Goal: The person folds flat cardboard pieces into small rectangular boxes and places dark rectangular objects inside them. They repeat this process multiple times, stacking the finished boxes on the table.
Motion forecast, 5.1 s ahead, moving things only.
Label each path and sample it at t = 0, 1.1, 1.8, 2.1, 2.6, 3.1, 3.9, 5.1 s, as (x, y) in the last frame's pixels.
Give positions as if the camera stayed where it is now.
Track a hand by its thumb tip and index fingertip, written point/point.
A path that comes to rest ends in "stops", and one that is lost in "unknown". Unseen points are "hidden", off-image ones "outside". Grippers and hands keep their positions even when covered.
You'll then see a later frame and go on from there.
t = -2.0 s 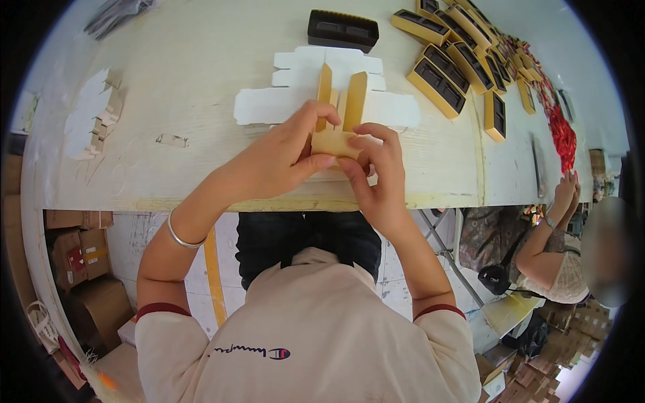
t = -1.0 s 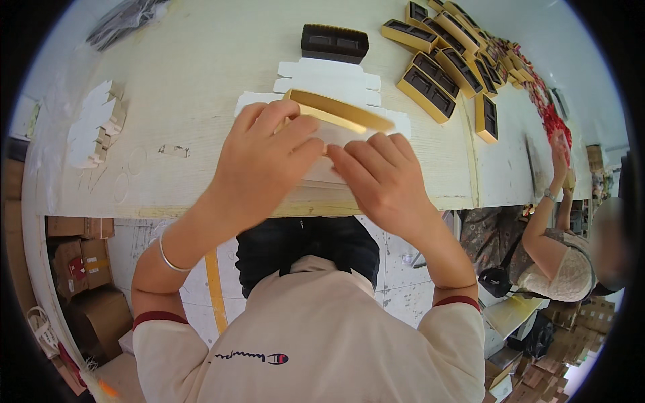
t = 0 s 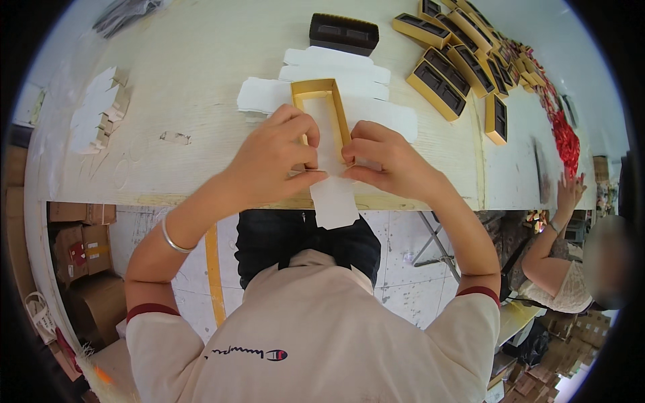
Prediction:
gold cardboard box: (322, 129) (314, 117) (320, 116) (321, 115) (323, 117) (322, 144) (322, 131) (329, 153)
black plastic insert tray: (344, 32) (344, 32) (344, 32) (344, 32) (344, 32) (344, 32) outside (334, 147)
left hand: (311, 178)/(311, 166) (315, 152)/(324, 128) (312, 166)/(318, 143) (318, 165)/(324, 146) (314, 162)/(310, 160) (284, 168)/(306, 93) (300, 163)/(299, 104) (307, 174)/(324, 114)
right hand: (349, 172)/(347, 160) (335, 154)/(343, 134) (334, 168)/(327, 146) (337, 166)/(329, 144) (339, 163)/(335, 160) (380, 164)/(359, 154) (375, 15)/(380, 14) (379, 177)/(362, 145)

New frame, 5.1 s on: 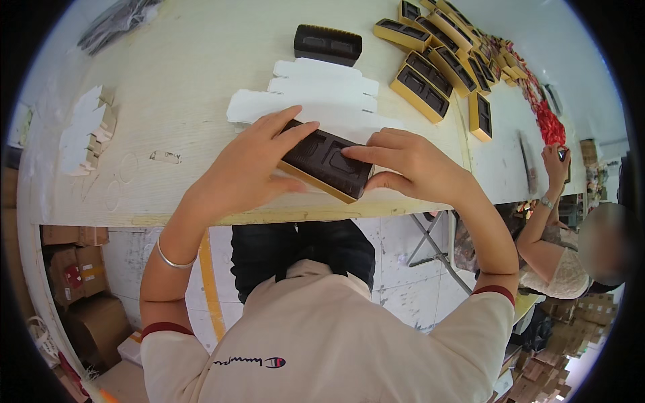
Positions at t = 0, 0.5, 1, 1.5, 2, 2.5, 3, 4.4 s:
gold cardboard box: (321, 166) (314, 158) (327, 162) (432, 82) stops
black plastic insert tray: (324, 159) (317, 152) (328, 159) (435, 78) stops
white and gold cardboard box blank: (321, 109) (321, 109) (321, 109) (321, 109) (319, 131) (324, 128) (317, 124) (315, 151)
left hand: (299, 187)/(312, 126) (340, 196)/(342, 136) (323, 188)/(318, 113) unknown
right hand: (370, 186)/(352, 155) (374, 182)/(351, 160) (332, 208)/(340, 165) (439, 105)/(441, 80) (349, 186)/(351, 155) (366, 142)/(369, 137) (359, 161)/(349, 144) (359, 191)/(356, 182)

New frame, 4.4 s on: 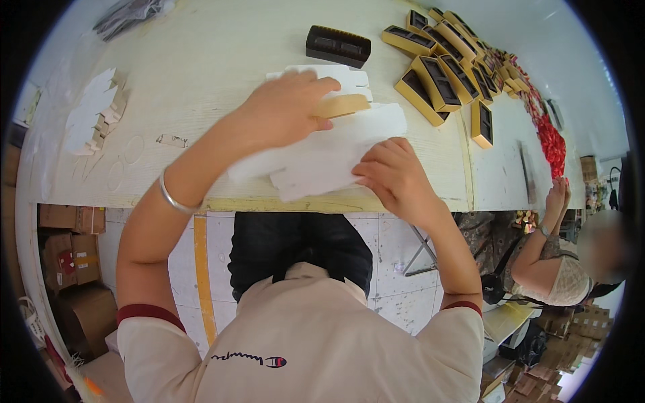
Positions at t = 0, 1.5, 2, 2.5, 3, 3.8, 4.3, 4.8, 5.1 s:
white and gold cardboard box blank: (321, 143) (312, 134) (330, 142) (331, 141) (320, 142) (321, 121) (319, 122) (334, 134) (332, 153)
left hand: (331, 115)/(334, 93) (276, 113)/(278, 99) (299, 178)/(319, 164) (321, 180)/(322, 162) (315, 172)/(317, 166) (311, 144)/(314, 127) (309, 169)/(307, 164) (294, 153)/(299, 141) (281, 133)/(293, 123)
right hand: (360, 184)/(358, 175) (349, 156)/(336, 143) (343, 193)/(344, 168) (327, 174)/(331, 162) (335, 186)/(324, 158) (324, 165)/(332, 140) (331, 175)/(324, 158) (341, 185)/(342, 152) (373, 194)/(363, 173)

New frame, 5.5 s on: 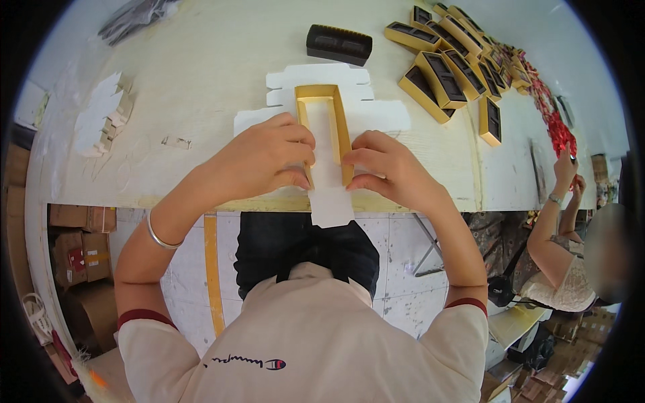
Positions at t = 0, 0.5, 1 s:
white and gold cardboard box blank: (324, 141) (321, 131) (321, 128)
left hand: (304, 184)/(305, 165) (322, 175)/(317, 173) (323, 161)/(328, 138)
right hand: (349, 186)/(349, 167) (351, 185)/(341, 150) (339, 166)/(346, 136)

